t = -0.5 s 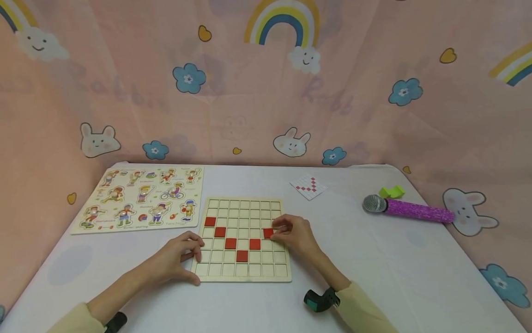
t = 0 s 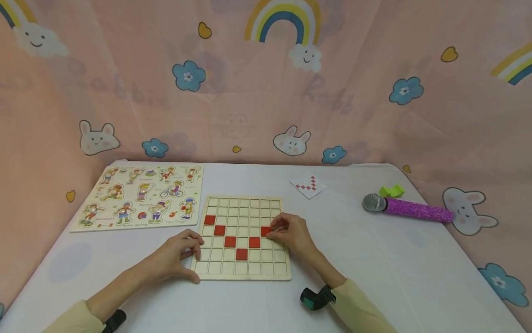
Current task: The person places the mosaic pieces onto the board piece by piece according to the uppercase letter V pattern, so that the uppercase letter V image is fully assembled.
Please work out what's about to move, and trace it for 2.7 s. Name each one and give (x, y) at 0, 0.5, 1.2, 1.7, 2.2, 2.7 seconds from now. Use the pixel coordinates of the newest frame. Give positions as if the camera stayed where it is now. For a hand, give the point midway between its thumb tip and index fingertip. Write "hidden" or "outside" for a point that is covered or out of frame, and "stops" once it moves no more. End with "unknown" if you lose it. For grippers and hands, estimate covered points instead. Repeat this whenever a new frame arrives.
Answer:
right hand: (276, 231) (292, 224) (303, 221) (312, 221) (307, 220) (297, 219)

